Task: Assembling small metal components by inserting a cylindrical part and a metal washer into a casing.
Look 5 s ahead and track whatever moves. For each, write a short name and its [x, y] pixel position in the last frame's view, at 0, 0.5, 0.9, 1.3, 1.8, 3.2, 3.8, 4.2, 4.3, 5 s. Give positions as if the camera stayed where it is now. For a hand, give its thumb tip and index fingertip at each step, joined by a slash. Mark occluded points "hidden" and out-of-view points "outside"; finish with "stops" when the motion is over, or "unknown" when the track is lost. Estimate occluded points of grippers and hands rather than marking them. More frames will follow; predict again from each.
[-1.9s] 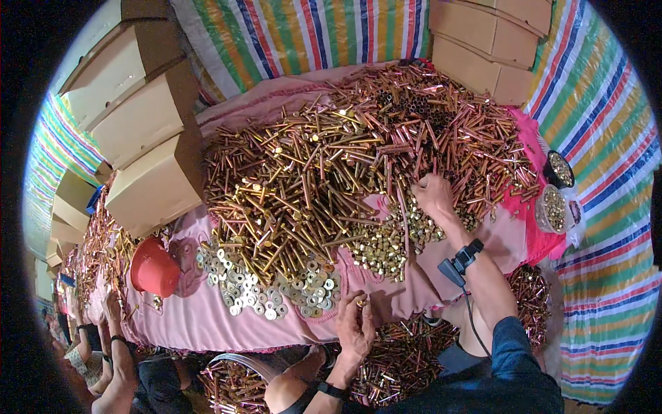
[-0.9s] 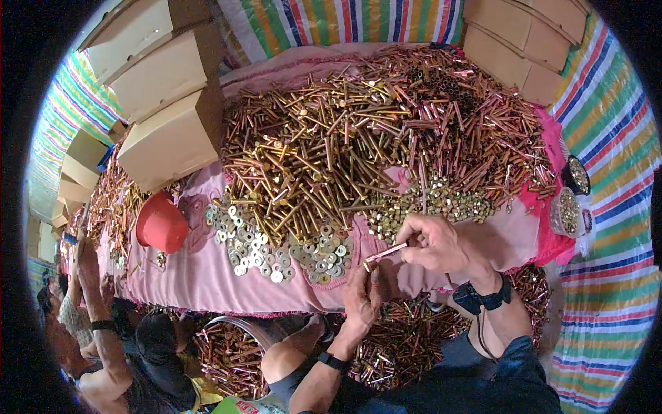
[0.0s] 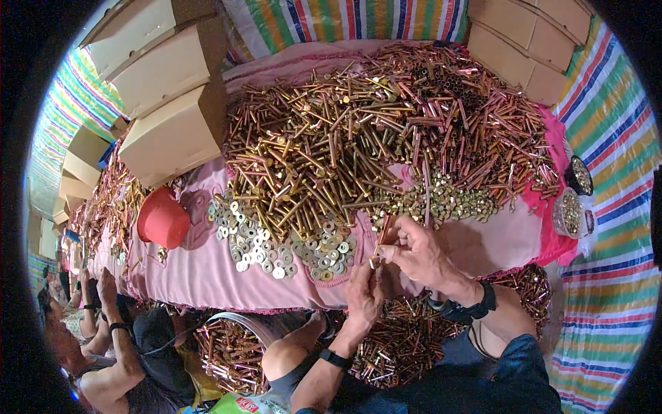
brass bolt with washer: [373, 264] [363, 276] [362, 276] [372, 269] [371, 271] [371, 268] [374, 267] [372, 269] [370, 269] [380, 269]
copper-colored sleeve: [385, 232] [367, 277] [363, 282] [373, 276] [371, 278] hidden hidden hidden hidden hidden
small hex nut: hidden hidden hidden hidden [372, 231] [368, 263] [372, 263] [371, 264] [371, 265] [379, 268]
left hand: [379, 269]/[377, 260] [374, 275]/[363, 253] [373, 274]/[372, 268] [377, 273]/[377, 267] [377, 273]/[377, 266] [378, 272]/[376, 260] [381, 274]/[379, 267] stops
right hand: [384, 250]/[381, 228] [374, 277]/[365, 265] [381, 242]/[390, 239] [383, 242]/[392, 236] [374, 243]/[382, 236] [375, 268]/[369, 258] [374, 270]/[371, 261] [373, 273]/[371, 260] [372, 274]/[372, 260] [374, 280]/[383, 263]

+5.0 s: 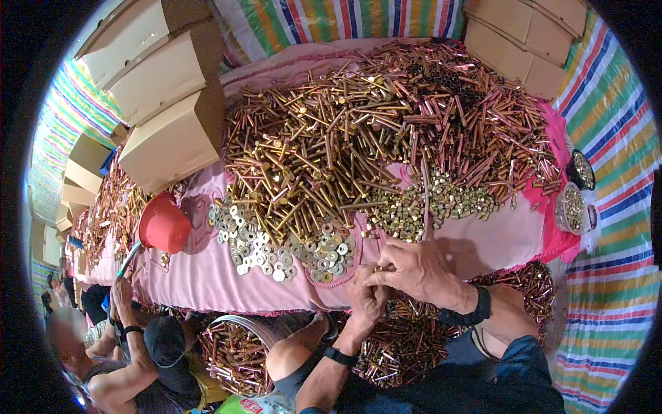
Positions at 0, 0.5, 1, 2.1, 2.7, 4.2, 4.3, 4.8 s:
brass bolt with washer: [379, 270] [401, 279] hidden hidden hidden hidden hidden hidden
small hex nut: [378, 269] [406, 278] hidden hidden hidden hidden hidden hidden
brass bolt: hidden hidden hidden [356, 276] [363, 267] [362, 272] [366, 269] [369, 269]
flat metal washer: hidden hidden hidden [352, 240] [363, 266] [362, 272] [366, 269] [369, 270]
left hand: [376, 279]/[380, 268] [397, 285]/[395, 275] [370, 267]/[372, 255] [366, 275]/[359, 270] [367, 271]/[359, 258] [370, 272]/[365, 263] [371, 272]/[368, 264] [372, 274]/[371, 267]
right hand: [372, 282]/[381, 264] [381, 217]/[384, 211] [377, 224]/[383, 220] [353, 240]/[358, 240] [378, 234]/[384, 235] [393, 202]/[394, 201] [412, 180]/[408, 173] [418, 160]/[420, 156]

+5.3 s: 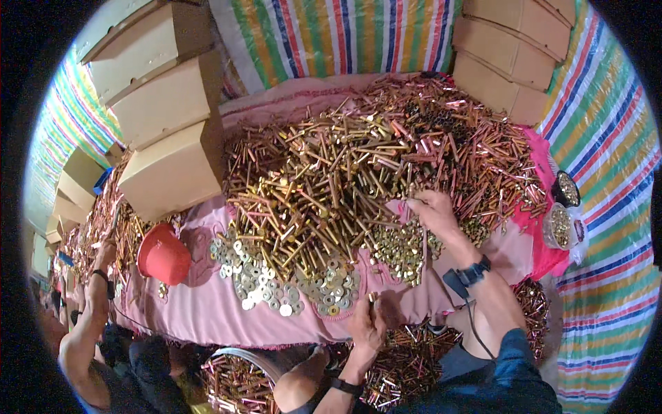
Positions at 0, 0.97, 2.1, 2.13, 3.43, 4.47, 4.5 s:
brass bolt: [372, 298] [380, 293] [383, 296] [381, 296] [390, 294] hidden hidden
metal sleeve: [410, 201] [390, 291] hidden hidden hidden hidden hidden
left hand: [379, 301]/[376, 294] [387, 298]/[378, 286] [384, 306]/[379, 289] [383, 307]/[379, 290] [389, 307]/[386, 289] [388, 285]/[401, 280] [388, 285]/[401, 280]
right hand: [410, 202]/[413, 204] [389, 296]/[389, 285] [389, 294]/[381, 284] [389, 294]/[383, 284] [391, 294]/[392, 284] [402, 281]/[408, 272] [400, 283]/[407, 274]

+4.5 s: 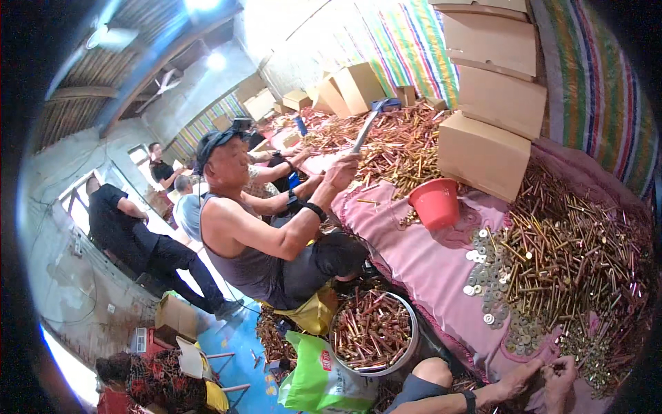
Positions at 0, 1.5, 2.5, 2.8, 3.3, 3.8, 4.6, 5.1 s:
brass bolt: hidden [538, 368] [526, 397] hidden hidden hidden hidden hidden
brass bolt: hidden hidden hidden hidden [565, 328] [540, 344] [522, 351] [527, 351]
flat metal washer: hidden hidden hidden hidden hidden hidden [525, 338] [540, 337]
left hand: [540, 364]/[547, 369] [528, 375]/[534, 364] [524, 398]/[524, 390] [528, 391]/[528, 387] [532, 358]/[534, 351] [533, 348]/[533, 341] [525, 355]/[525, 350] [527, 358]/[529, 354]
right hand: [547, 369]/[556, 367] [537, 371]/[550, 367] [559, 353]/[560, 352] [580, 328]/[583, 326] [564, 335]/[567, 336] [543, 354]/[545, 348] [530, 332]/[534, 328] [542, 339]/[542, 339]

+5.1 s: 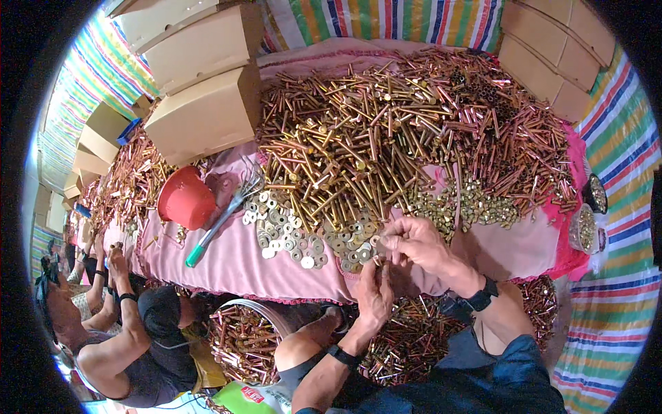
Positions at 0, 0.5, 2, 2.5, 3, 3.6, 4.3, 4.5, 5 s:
brass bolt: [379, 261] [388, 261] [392, 268] [392, 269] [394, 265] [396, 263] [395, 274] [389, 289] [386, 287]
flat metal washer: [378, 242] [387, 261] [392, 268] [392, 269] [394, 267] hidden hidden hidden hidden
gold-colored sleeve: hidden hidden hidden hidden [433, 202] [423, 216] [414, 256] [398, 255] [390, 261]
left hand: [385, 267]/[383, 262] [393, 267]/[387, 255] [397, 270]/[396, 265] [399, 269]/[397, 266] [399, 267]/[396, 265] [399, 265]/[395, 260] [399, 269]/[396, 254] [398, 271]/[396, 262] [399, 265]/[395, 264]
right hand: [381, 243]/[383, 242] [418, 222]/[418, 220] [450, 182]/[456, 181] [459, 164]/[468, 167] [446, 219]/[452, 225] [441, 223]/[437, 220] [419, 258]/[416, 251] [415, 239]/[415, 238] [481, 176]/[484, 180]

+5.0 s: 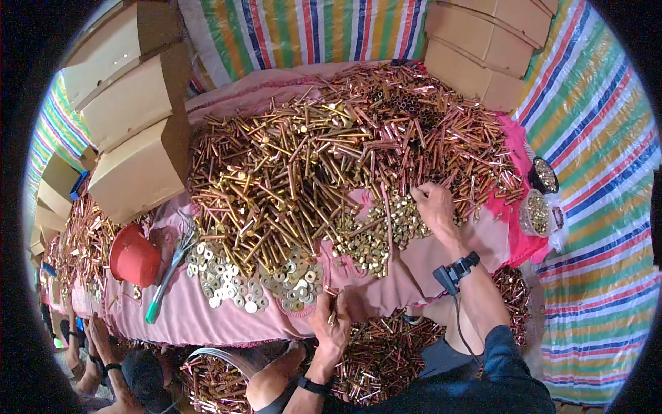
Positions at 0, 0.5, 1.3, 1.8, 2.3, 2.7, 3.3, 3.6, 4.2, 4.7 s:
brass bolt: [332, 318] [329, 315] [326, 309] [324, 306] [329, 297] [333, 290] [334, 295] [340, 293] [351, 289] [351, 289]
gold-colored sleeve: [331, 293] [332, 289] [310, 285] [321, 282] [327, 266] hidden hidden hidden hidden hidden
copper-colored sleeve: hidden hidden [363, 265] [349, 280] [337, 292] [335, 288] [335, 297] hidden hidden hidden
left hand: [340, 294]/[336, 294] [337, 294]/[332, 298] [318, 284]/[324, 285] [331, 283]/[329, 276] [342, 281]/[333, 280] [344, 286]/[340, 279] [343, 296]/[336, 293] [354, 299]/[347, 296] [354, 299]/[350, 283] [354, 300]/[349, 284]
right hand: [413, 190]/[417, 193] [408, 186]/[413, 189] [363, 249]/[366, 247] [357, 264]/[357, 259] [339, 298]/[345, 286] [340, 291]/[341, 283] [351, 267]/[352, 266] [345, 269]/[344, 261] [357, 275]/[352, 271] [358, 282]/[348, 275]

